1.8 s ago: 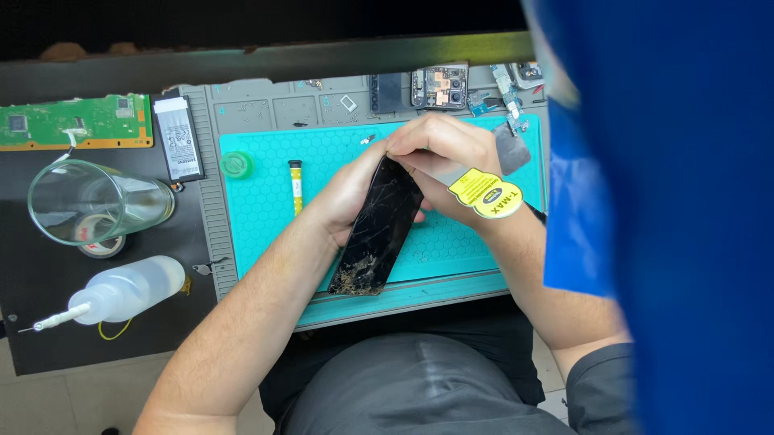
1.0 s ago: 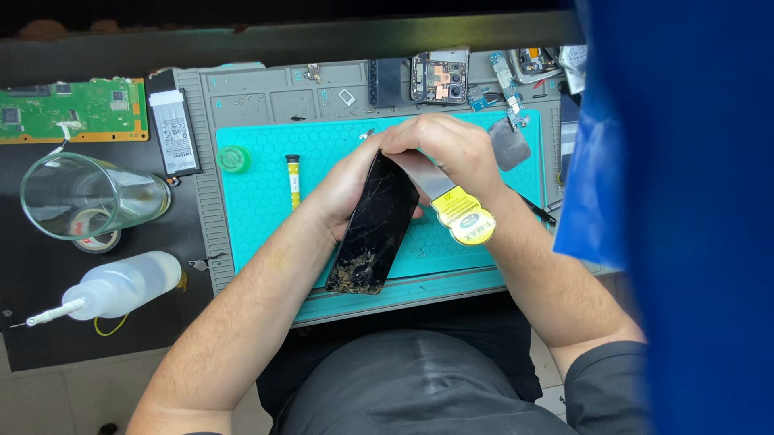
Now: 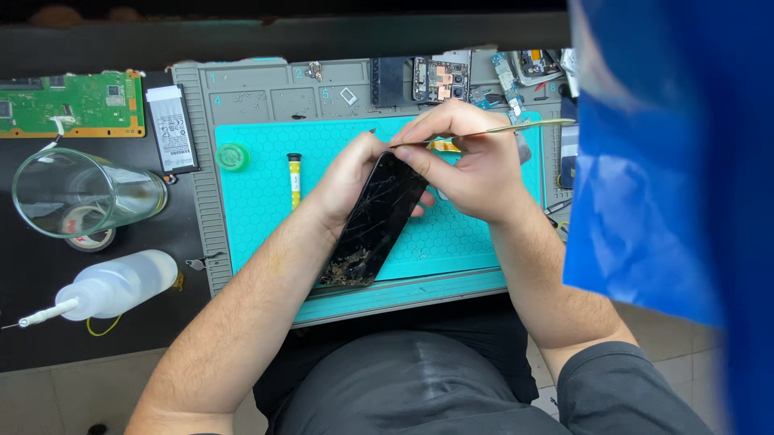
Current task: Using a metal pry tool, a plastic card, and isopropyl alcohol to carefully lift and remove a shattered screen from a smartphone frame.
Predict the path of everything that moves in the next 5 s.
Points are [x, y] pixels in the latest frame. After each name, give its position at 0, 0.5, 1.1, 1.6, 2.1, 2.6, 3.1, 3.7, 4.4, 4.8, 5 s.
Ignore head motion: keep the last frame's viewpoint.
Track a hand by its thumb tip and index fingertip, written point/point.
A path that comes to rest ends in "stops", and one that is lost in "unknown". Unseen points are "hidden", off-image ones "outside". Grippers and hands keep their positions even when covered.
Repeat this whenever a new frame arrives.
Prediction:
smartphone with shattered black screen: [373, 222] [374, 222] [374, 224] [371, 227] [355, 238] [364, 227] [368, 219] [362, 204] [361, 198] stops
metal pry tool with yellow handle: [484, 133] [472, 151] [465, 170] [459, 183] hidden hidden hidden [584, 251] hidden hidden outside
blue bag: [683, 187] [683, 187] [683, 187] [683, 187] [683, 187] [683, 187] [683, 187] [683, 187] outside outside outside
left hand: [394, 150]/[427, 168] [390, 154]/[421, 170] [390, 154]/[422, 173] [390, 152]/[421, 176] [396, 144]/[432, 155] [389, 153]/[417, 167] [384, 140]/[415, 157] [379, 105]/[408, 141] [378, 106]/[408, 135] [370, 104]/[404, 131] [364, 102]/[407, 133]
right hand: [396, 146]/[408, 140] [384, 150]/[396, 148] [382, 152]/[391, 157] [384, 149]/[388, 154] [382, 127]/[378, 122] [383, 147]/[377, 145] [385, 148]/[376, 139] [468, 231]/[455, 201] unknown

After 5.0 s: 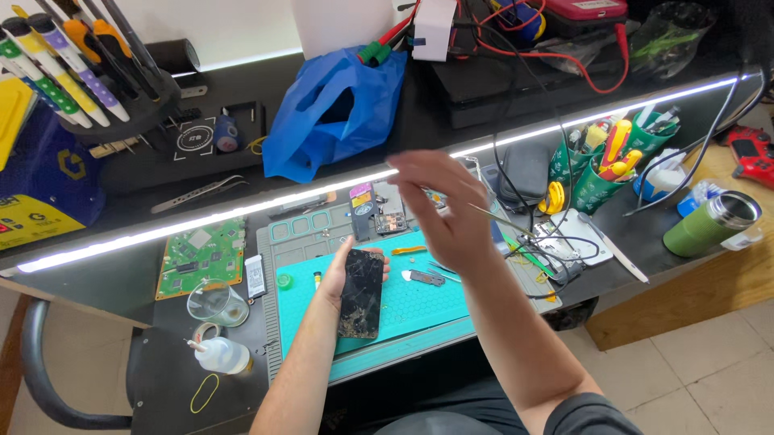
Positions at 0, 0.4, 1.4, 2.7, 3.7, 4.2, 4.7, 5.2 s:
smartphone with shattered black screen: [360, 294] [373, 295] stops
metal pry tool with yellow handle: [490, 215] [443, 249] [431, 244] [426, 251] [421, 271] [421, 266] [420, 262] [415, 275]
left hand: [351, 237]/[382, 252] [369, 249]/[398, 254] [382, 256]/[406, 264] [386, 256]/[405, 265] [386, 256]/[406, 268] [391, 250]/[406, 266] stops
right hand: [405, 184]/[389, 182] [401, 264]/[398, 255] [385, 256]/[387, 249] [384, 253]/[387, 249] stops

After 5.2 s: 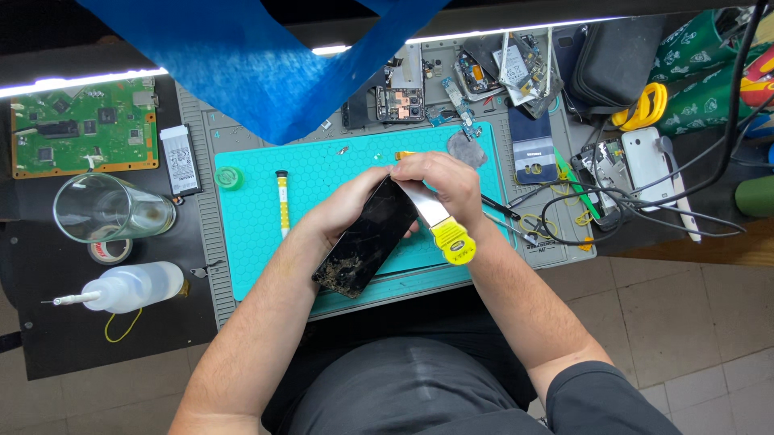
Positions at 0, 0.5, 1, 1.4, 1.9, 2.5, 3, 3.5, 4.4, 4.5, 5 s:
metal pry tool with yellow handle: [437, 220] [452, 201] [467, 182] [480, 156] [476, 165] [475, 173] [463, 203] [457, 221] [462, 193] [459, 196] [458, 202]
left hand: [402, 164]/[420, 196] [399, 164]/[417, 199] [396, 171]/[420, 194] [395, 164]/[422, 194] [392, 169]/[411, 197] [392, 170]/[413, 197] [382, 186]/[413, 199] [396, 188]/[424, 195] [392, 164]/[420, 193] stops
right hand: [390, 175]/[392, 177] [390, 169]/[395, 171] [396, 167]/[402, 167] [403, 165]/[411, 159] [400, 167]/[405, 161] [400, 169]/[407, 164] [405, 173]/[409, 178] [420, 162]/[423, 170] [401, 164]/[408, 170] stops

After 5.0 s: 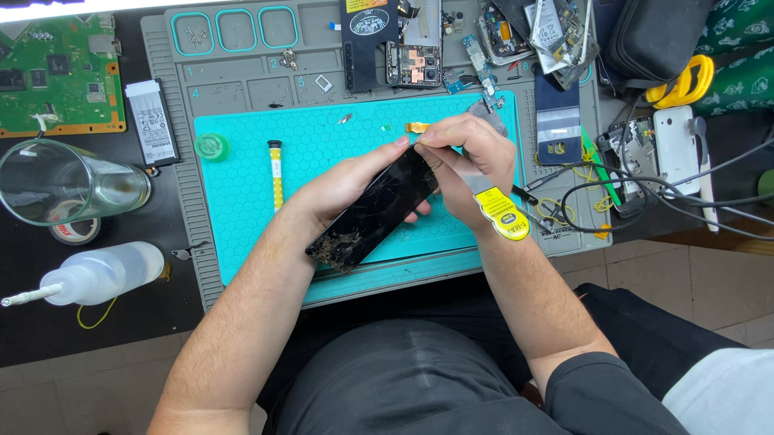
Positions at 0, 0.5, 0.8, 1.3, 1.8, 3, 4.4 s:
smartphone with shattered black screen: [373, 209] [374, 211] [371, 208] [369, 211] [370, 212] [364, 221] [354, 177]
metal pry tool with yellow handle: [479, 190] [498, 156] [486, 181] [466, 201] [476, 183] [457, 169] [483, 78]
left hand: [407, 142]/[432, 179] [409, 142]/[432, 187] [402, 149]/[427, 183] [402, 158]/[426, 193] [401, 160]/[425, 195] [409, 172]/[430, 201] [341, 122]/[402, 113]
right hand: [413, 140]/[426, 147] [415, 138]/[428, 141] [413, 142]/[425, 147] [413, 144]/[418, 151] [410, 141]/[424, 150] [414, 150]/[412, 160] [426, 132]/[430, 130]

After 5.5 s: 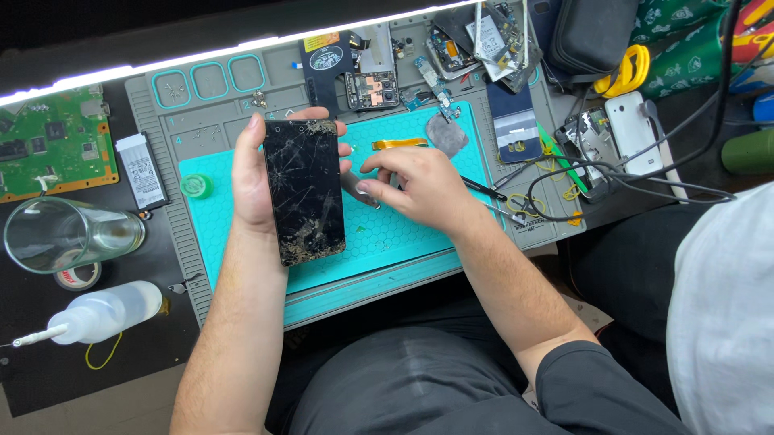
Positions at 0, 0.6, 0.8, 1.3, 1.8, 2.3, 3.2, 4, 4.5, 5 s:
smartphone with shattered black screen: [305, 191] [347, 155] [350, 151] [308, 289] hidden hidden hidden hidden hidden hidden
orange flex cable: [399, 144] [399, 144] [399, 144] [399, 144] [399, 144] [399, 144] [399, 144] [399, 144] [399, 144] [383, 144]
left hand: [259, 118]/[325, 111] [256, 127]/[277, 132] [349, 158]/[249, 88] [331, 338]/[261, 235] unknown
right hand: [364, 181]/[362, 171] [369, 171]/[364, 155] [383, 153]/[380, 147] [453, 126]/[388, 131] [403, 130]/[384, 138] [402, 139]/[384, 144] [392, 140]/[385, 141] [401, 61]/[415, 79] [408, 133]/[404, 128] [393, 143]/[395, 149]

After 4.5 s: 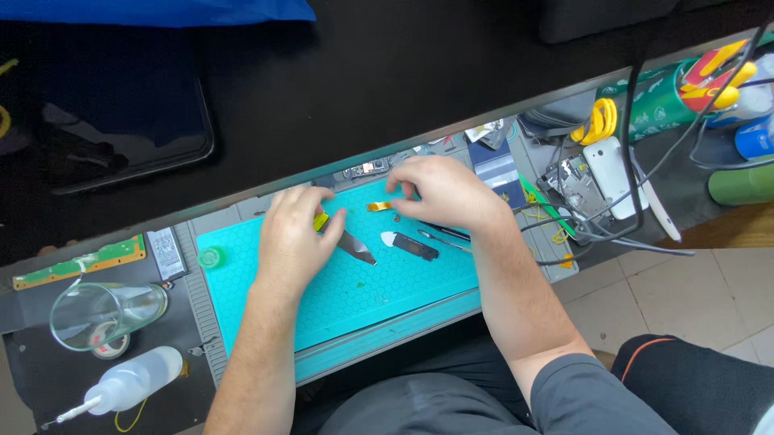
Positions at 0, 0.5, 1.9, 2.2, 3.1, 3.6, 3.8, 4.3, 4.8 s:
orange flex cable: [382, 205] [376, 208] [382, 284] [383, 286] [378, 299] stops
left hand: [337, 211]/[330, 197] [349, 220]/[345, 206] [366, 291]/[372, 288] [364, 290]/[368, 283] [333, 332]/[324, 322] [326, 327]/[324, 330] [323, 325]/[321, 328] [332, 340]/[323, 326] [330, 342]/[329, 338]
right hand: [397, 198]/[393, 193] [383, 208]/[386, 212] [401, 276]/[402, 269] [404, 271]/[404, 267] [414, 307]/[419, 300] [412, 310]/[418, 296] [414, 309]/[419, 297] [416, 306]/[417, 300] [418, 312]/[419, 301]

